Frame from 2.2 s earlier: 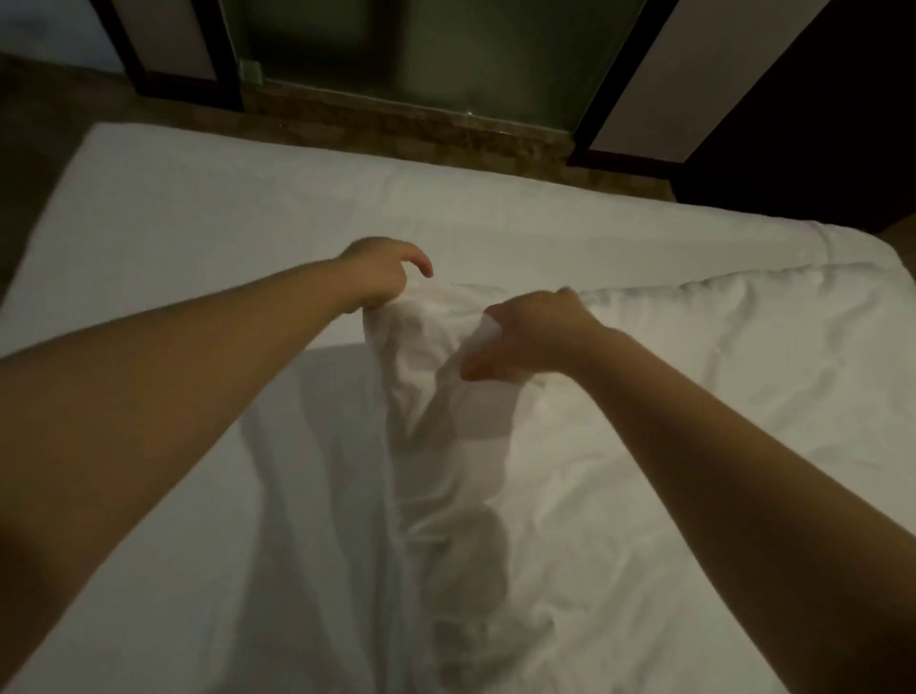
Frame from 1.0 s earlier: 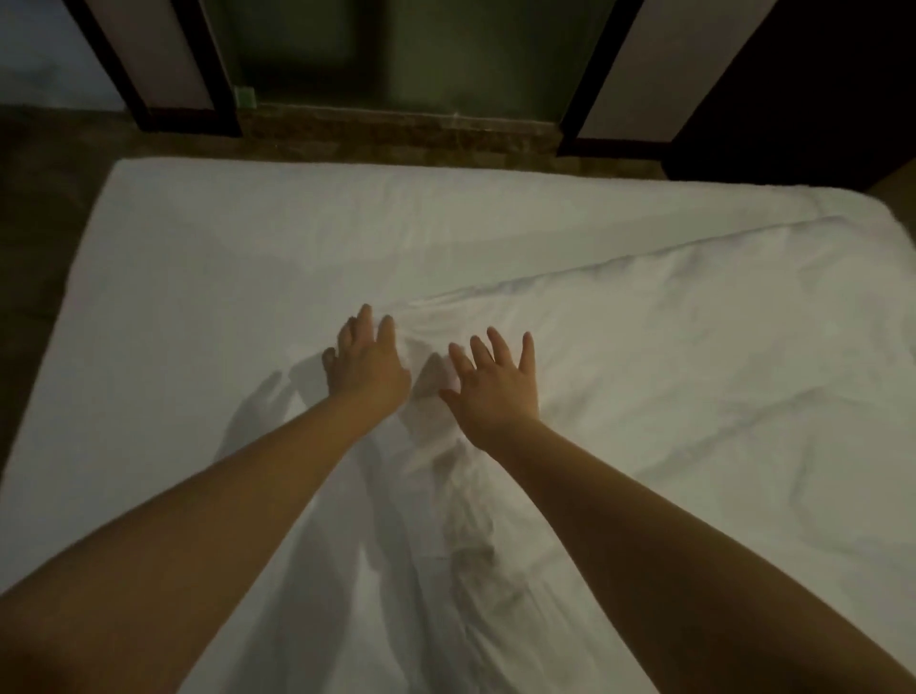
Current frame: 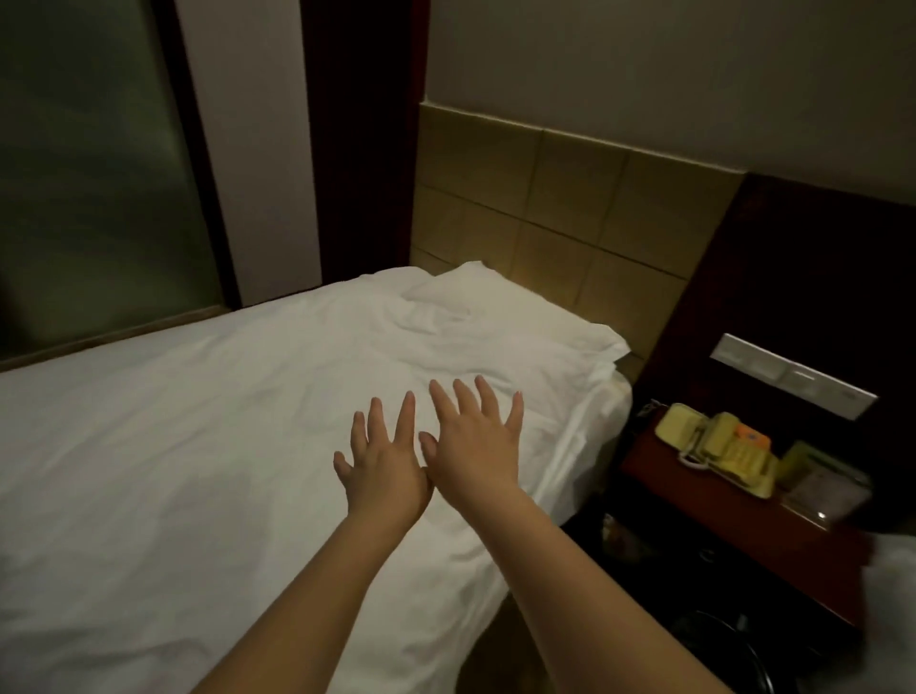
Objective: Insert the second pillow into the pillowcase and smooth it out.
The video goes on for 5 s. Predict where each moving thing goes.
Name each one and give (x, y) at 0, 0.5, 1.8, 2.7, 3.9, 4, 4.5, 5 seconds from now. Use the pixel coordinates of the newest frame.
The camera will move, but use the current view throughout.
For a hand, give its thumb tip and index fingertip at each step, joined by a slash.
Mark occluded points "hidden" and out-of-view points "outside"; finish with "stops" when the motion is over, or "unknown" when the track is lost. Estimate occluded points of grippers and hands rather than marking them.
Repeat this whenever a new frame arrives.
white duvet: (258, 472) (258, 472) (258, 472) (295, 443) (276, 457) (278, 463) (292, 456) (278, 451)
left hand: (429, 450)/(404, 388) (589, 394)/(573, 337) (443, 302)/(437, 282) (379, 327)/(389, 318) (372, 321)/(367, 320) (369, 323)/(363, 323) (380, 320)/(381, 320) (352, 301)/(346, 297)
right hand: (421, 418)/(433, 368) (597, 386)/(604, 347) (447, 290)/(441, 279) (392, 320)/(384, 315) (393, 321)/(386, 316) (394, 324)/(387, 320) (394, 322)/(387, 316) (392, 323)/(388, 325)

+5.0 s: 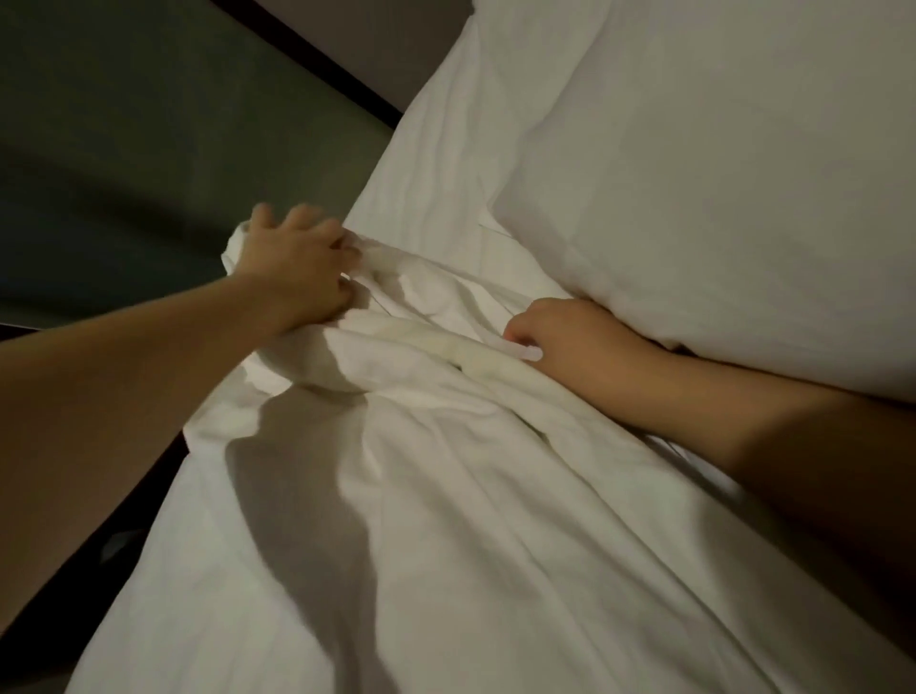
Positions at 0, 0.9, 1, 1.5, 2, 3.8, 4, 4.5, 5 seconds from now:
white duvet: (444, 529) (430, 510) (428, 512) (419, 507) (414, 502) (434, 490) (413, 496) (439, 570) outside
left hand: (359, 281)/(359, 250) (392, 255)/(401, 239) (379, 252)/(385, 235) (335, 234)/(341, 193) (334, 244)/(358, 234) (339, 150)/(350, 147) (505, 222)/(507, 212) (516, 311)/(541, 282) (630, 464)/(649, 429)
right hand: (494, 352)/(495, 339) (489, 316)/(489, 322) (477, 324)/(471, 309) (490, 296)/(497, 330) (494, 299)/(529, 329) (518, 295)/(539, 309) (522, 292)/(546, 307) (525, 296)/(517, 284) (685, 415)/(667, 522)

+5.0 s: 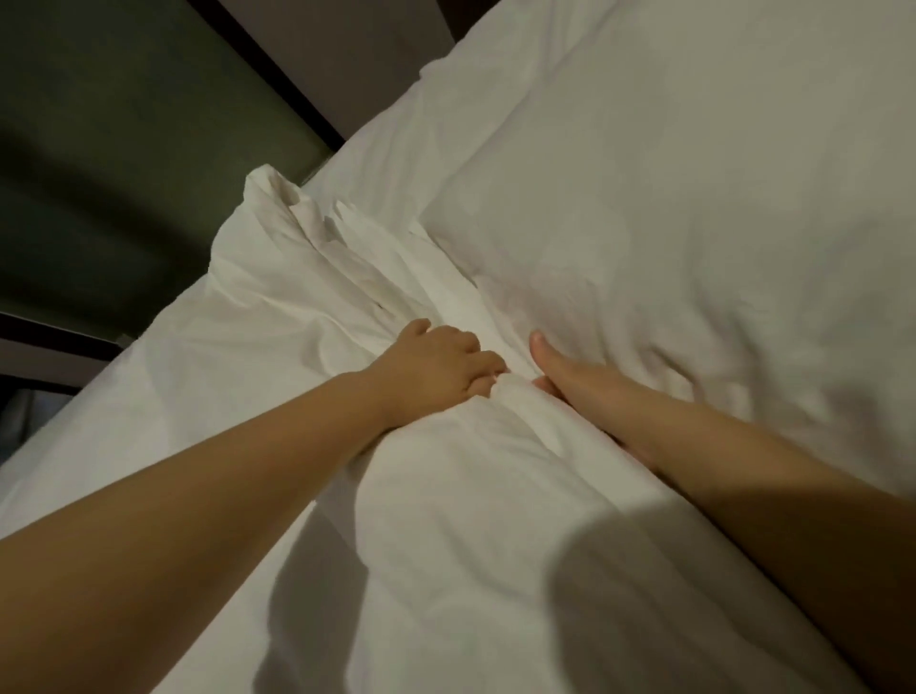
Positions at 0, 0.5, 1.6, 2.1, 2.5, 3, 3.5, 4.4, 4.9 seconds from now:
white duvet: (386, 544) outside outside outside hidden hidden outside outside hidden
left hand: (492, 373)/(505, 364) (432, 445)/(494, 432) unknown
right hand: (519, 330)/(507, 398) outside/(525, 589) unknown

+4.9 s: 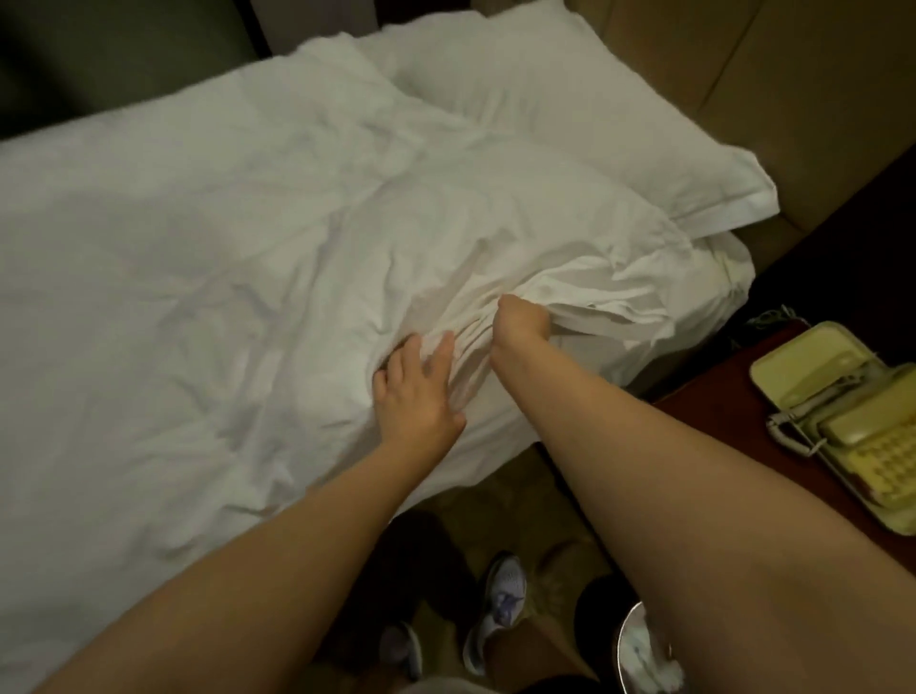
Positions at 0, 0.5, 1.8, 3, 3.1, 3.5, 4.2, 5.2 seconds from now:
white duvet: (272, 315) (185, 347) (142, 420) outside outside outside (173, 242) (159, 248)
left hand: (464, 412)/(442, 331) (338, 421)/(343, 400) (276, 570)/(246, 498) outside outside outside outside (55, 129)/(40, 74)
right hand: (512, 311)/(521, 303) (504, 243)/(524, 224) (375, 419)/(360, 419) (388, 668)/(426, 584) (315, 534)/(375, 470) (210, 128)/(277, 158) (198, 96)/(229, 115) (188, 85)/(205, 54)

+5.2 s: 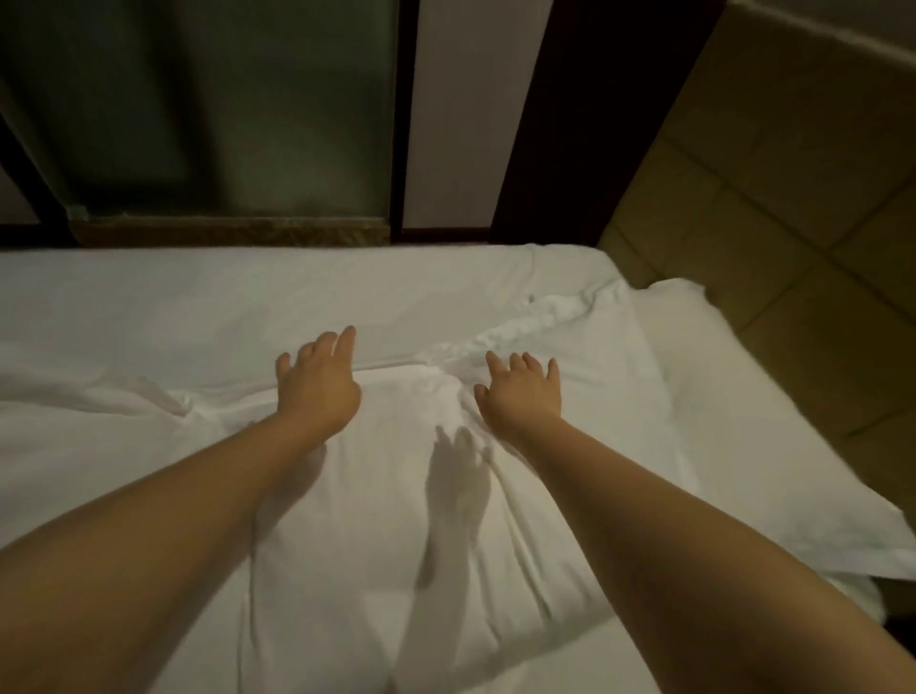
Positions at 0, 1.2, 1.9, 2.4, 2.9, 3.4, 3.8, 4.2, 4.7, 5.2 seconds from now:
white duvet: (386, 515) (534, 492) (515, 483) (531, 453) (532, 488) (461, 506) (423, 515) (498, 511) (505, 502) (517, 494)
left hand: (339, 375)/(345, 321) (615, 362)/(600, 327) (613, 363)/(581, 335) (626, 312)/(621, 289) (633, 315)/(640, 316) (614, 364)/(633, 366) (582, 392)/(601, 399) (641, 302)/(636, 306) (684, 307)/(674, 298) (738, 253)/(732, 266)
right hand: (480, 377)/(492, 344) (636, 348)/(645, 329) (634, 336)/(625, 352) (659, 329)/(640, 292) (671, 340)/(678, 351) (661, 344)/(658, 353) (605, 383)/(614, 392) (678, 317)/(691, 347) (712, 300)/(708, 321) (716, 263)/(708, 294)

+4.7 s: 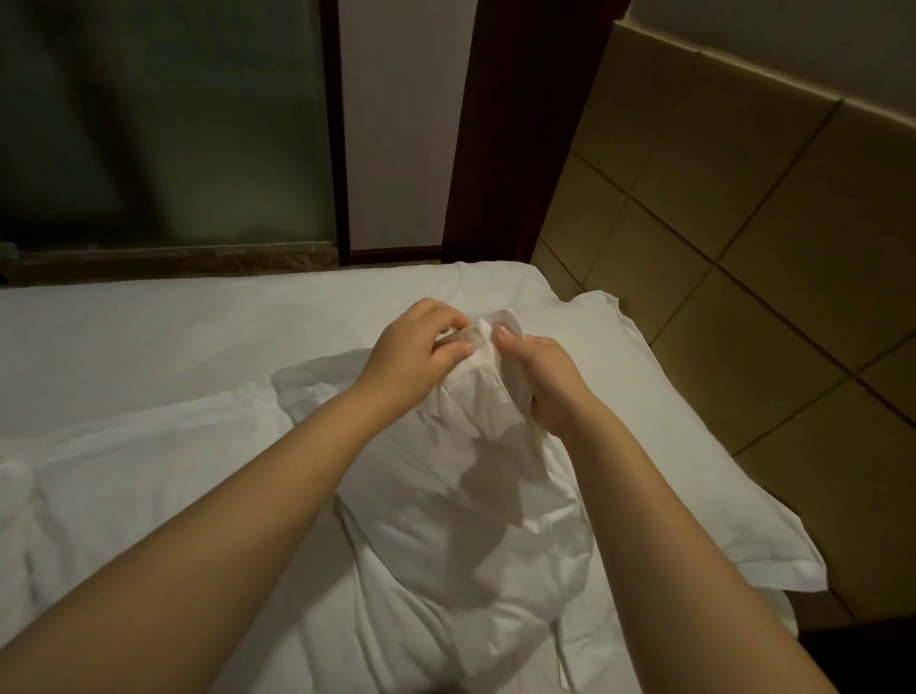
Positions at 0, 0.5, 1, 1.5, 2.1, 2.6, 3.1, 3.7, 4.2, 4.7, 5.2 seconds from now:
white duvet: (329, 544) (335, 534) (353, 522) (342, 514) (343, 573) (341, 568) (191, 583) (191, 583) (191, 583) (233, 566) (200, 604)
left hand: (470, 334)/(468, 325) (486, 282)/(486, 294) (478, 303)/(475, 309) (476, 327)/(462, 332) (435, 383)/(420, 382) (436, 372)/(422, 361) (365, 429)/(347, 397) outside outside outside outside
right hand: (493, 326)/(484, 349) (495, 290)/(491, 320) (489, 363)/(486, 367) (504, 340)/(496, 357) (465, 396)/(460, 406) (465, 390)/(476, 391) (405, 426)/(401, 390) outside outside outside outside

